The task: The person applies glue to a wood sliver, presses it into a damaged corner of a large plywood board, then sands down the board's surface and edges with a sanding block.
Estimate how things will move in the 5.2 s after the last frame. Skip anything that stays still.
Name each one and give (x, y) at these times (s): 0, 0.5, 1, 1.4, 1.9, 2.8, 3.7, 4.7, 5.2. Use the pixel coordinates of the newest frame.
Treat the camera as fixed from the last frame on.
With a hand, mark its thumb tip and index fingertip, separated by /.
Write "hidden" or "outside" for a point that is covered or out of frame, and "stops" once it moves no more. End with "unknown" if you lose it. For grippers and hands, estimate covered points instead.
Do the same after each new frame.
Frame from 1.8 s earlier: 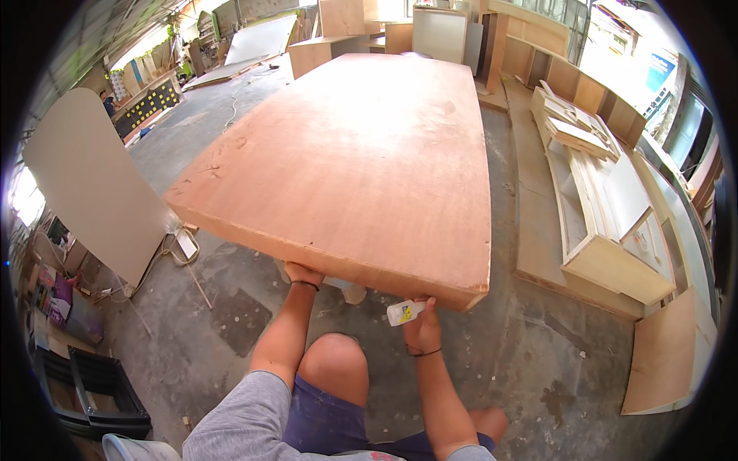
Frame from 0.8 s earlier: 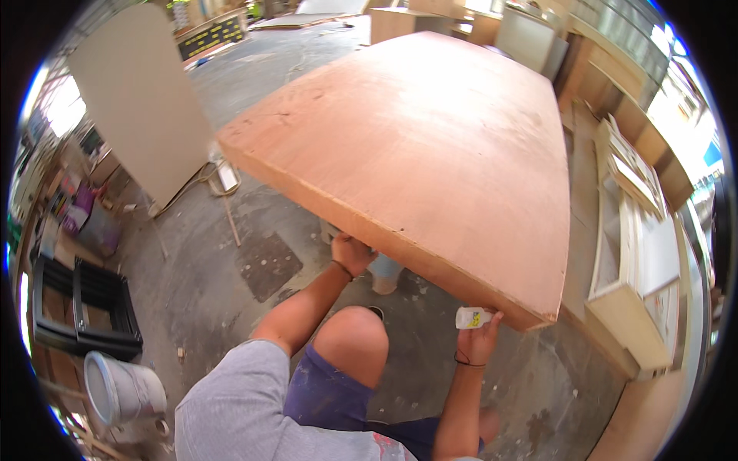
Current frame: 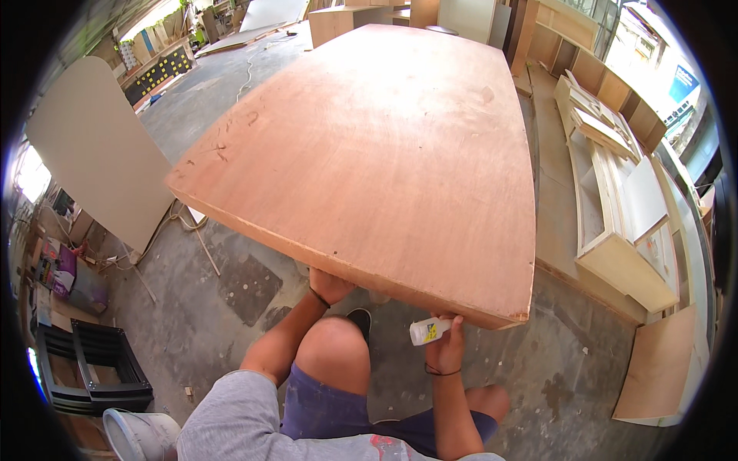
small white glue bottle: (428, 331) (429, 342) (431, 340) (444, 349) (420, 368) hidden hidden hidden hidden
left hand: (322, 245)/(351, 238) (221, 239)/(235, 243) (252, 213)/(246, 218) (260, 225)/(249, 227) (326, 300)/(325, 315) unknown
right hand: (463, 319)/(446, 318) (463, 319)/(445, 323) (462, 321)/(445, 324) (470, 332)/(456, 335) (436, 342)/(427, 333) unknown

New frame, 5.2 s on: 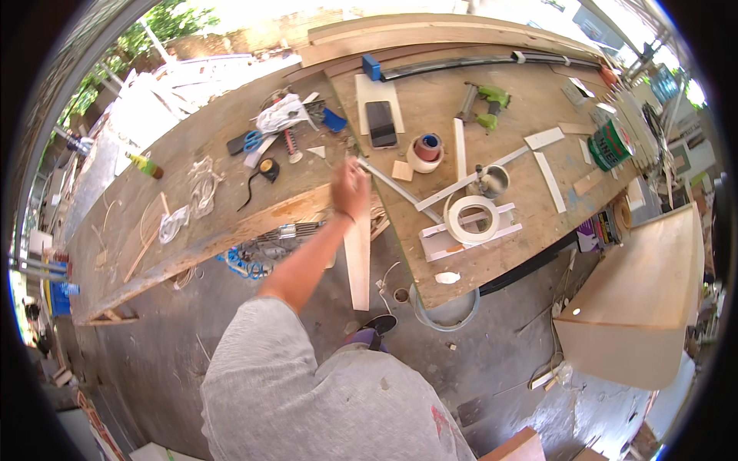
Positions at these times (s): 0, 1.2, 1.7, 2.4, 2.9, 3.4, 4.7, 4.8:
red sandpaper with blue backing: (333, 121) (313, 122) (326, 118) (501, 397) (539, 428) (572, 402) (594, 403) (588, 414)
white-faced plywood strip (sanding block): (550, 182) (550, 182) (550, 182) (550, 182) (550, 182) (550, 182) (592, 378) (581, 402)
left hand: (361, 174)/(357, 166) (314, 125)/(306, 128) (306, 130)/(299, 130) (472, 387)/(479, 380) (547, 301)/(549, 285) (535, 182)/(516, 164) (587, 370)/(581, 373) (582, 391)/(572, 395)
right hand: (440, 403)/(443, 402) (422, 413)/(425, 413) (424, 409)/(425, 409) (493, 393)/(497, 383) (532, 417)/(531, 417) (561, 394)/(560, 395) (587, 398)/(583, 391) (581, 410)/(580, 402)

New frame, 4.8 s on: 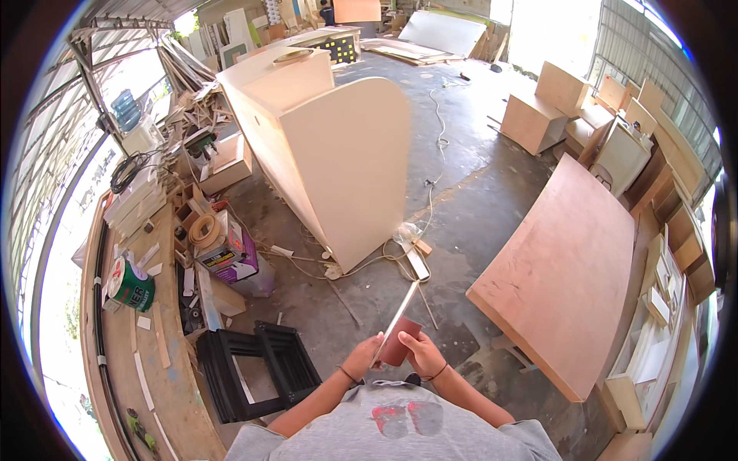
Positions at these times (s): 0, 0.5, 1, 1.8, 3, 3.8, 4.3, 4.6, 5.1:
red sandpaper with blue backing: (399, 342) (440, 341) (437, 338) (457, 331) (434, 313) (461, 317) (427, 285) (423, 292) (455, 329)
white-faced plywood strip (sanding block): (397, 319) (445, 310) (463, 333) (473, 323) (483, 321) (458, 330) (482, 336) (468, 345) (473, 322)
left hand: (374, 332)/(383, 343) (425, 341)/(432, 337) (437, 344)/(440, 336) (450, 338)/(450, 326) (436, 315)/(437, 308) (452, 317)/(454, 304) (423, 284)/(411, 264) (424, 287)/(420, 272) (455, 321)/(464, 315)
right hand: (403, 332)/(394, 327) (438, 335)/(438, 327) (455, 337)/(461, 326) (465, 338)/(468, 319) (473, 346)/(487, 326) (469, 328)/(452, 323) (491, 333)/(473, 327) (474, 351)/(464, 340) (468, 346)/(480, 323)

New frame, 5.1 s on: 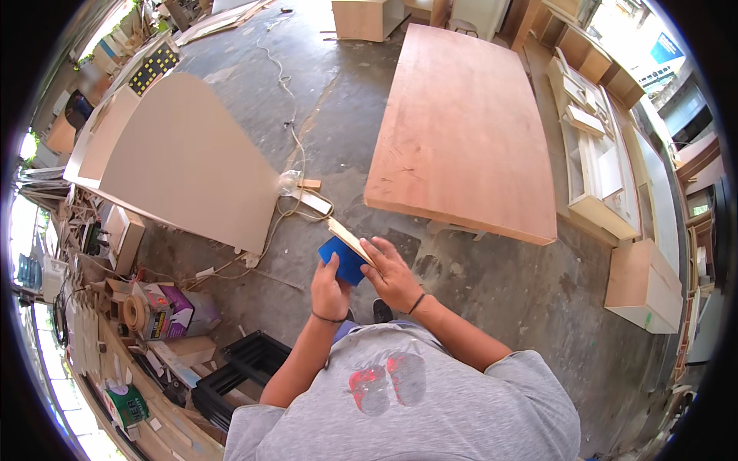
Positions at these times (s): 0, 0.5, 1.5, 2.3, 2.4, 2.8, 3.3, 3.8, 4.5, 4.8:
red sandpaper with blue backing: (343, 260) (301, 252) hidden hidden hidden hidden (320, 307) (292, 329) (269, 288) (289, 291)
white-faced plywood strip (sanding block): (353, 244) (348, 258) (345, 298) (338, 310) (337, 316) (334, 321) (332, 303) (322, 325) (352, 257) (329, 284)
short white plywood offcut: hidden hidden hidden hidden hidden hidden hidden hidden (299, 269) (327, 275)
left hand: (336, 253)/(345, 241) (288, 245)/(299, 240) (331, 314)/(328, 316) (330, 316)/(327, 317) (330, 320)/(328, 319) (330, 323)/(326, 323) (323, 299)/(315, 303) (314, 322)/(305, 329) (277, 262)/(288, 274) (292, 268)/(291, 269)
right hand: (365, 271)/(363, 241) (355, 284)/(365, 254) (341, 302)/(346, 298) (339, 314)/(352, 313) (339, 318)/(352, 317) (338, 321)/(350, 321) (334, 298)/(351, 297) (324, 329)/(352, 320) (351, 267)/(354, 270) (314, 295)/(323, 274)

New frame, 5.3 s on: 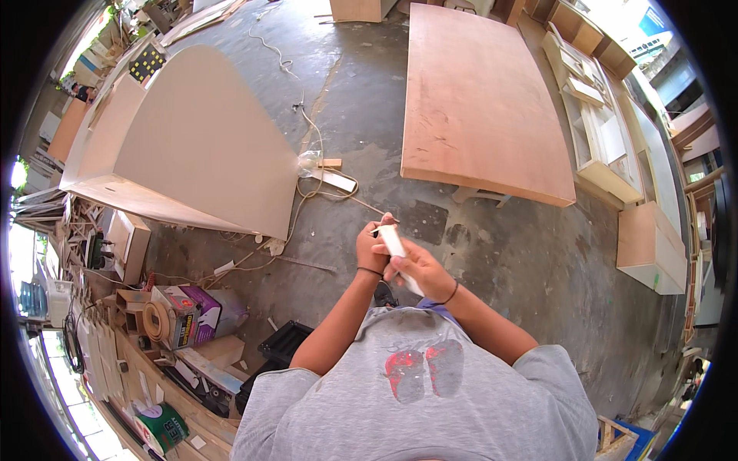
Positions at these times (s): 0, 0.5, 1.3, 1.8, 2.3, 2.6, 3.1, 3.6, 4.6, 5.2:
red sandpaper with blue backing: (383, 234) (432, 233) (530, 234) (529, 203) (489, 171) (571, 180) (590, 212) (572, 194) (435, 141) (387, 154)
white-faced plywood strip (sanding block): (397, 251) (438, 225) (526, 237) (528, 201) (490, 170) (571, 180) (590, 212) (572, 193) (435, 140) (386, 153)
left hand: (388, 217)/(391, 227) (420, 213)/(436, 214) (518, 234)/(519, 237) (499, 188)/(498, 197) (459, 149)/(448, 137) (465, 151)/(454, 139) unknown
right hand: (395, 257)/(380, 244) (440, 245)/(453, 212) (521, 257)/(529, 239) (525, 212)/(528, 203) (494, 178)/(495, 171) (555, 178)/(558, 178) (586, 212)/(589, 214) (566, 194)/(570, 194) (424, 164)/(423, 159) (414, 153)/(416, 148)

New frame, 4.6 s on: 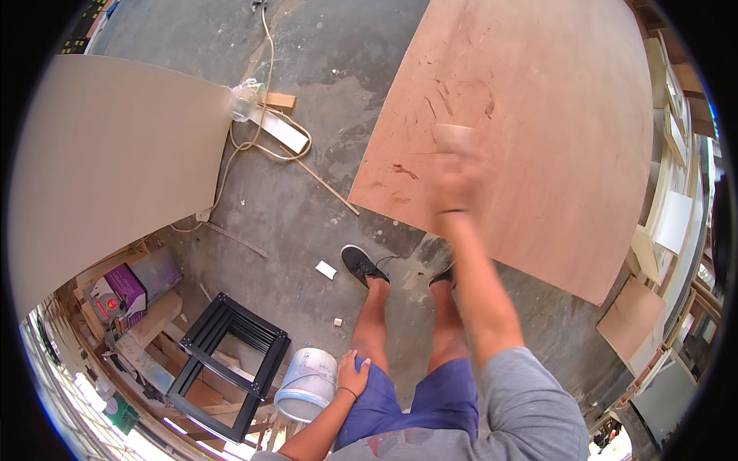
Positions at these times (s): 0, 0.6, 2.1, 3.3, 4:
red sandpaper with blue backing: (457, 141) (351, 140) (460, 51) (524, 47) (487, 264)
white-faced plywood strip (sanding block): (457, 138) (350, 137) (461, 50) (525, 46) (489, 265)
left hand: (368, 361)/(354, 351) (340, 349)/(335, 343) (220, 179)/(217, 180) (231, 64)/(233, 76) outside
right hand: (417, 181)/(419, 169) (405, 153)/(412, 142) (440, 63)/(444, 60) (494, 32)/(506, 36) (492, 238)/(494, 251)

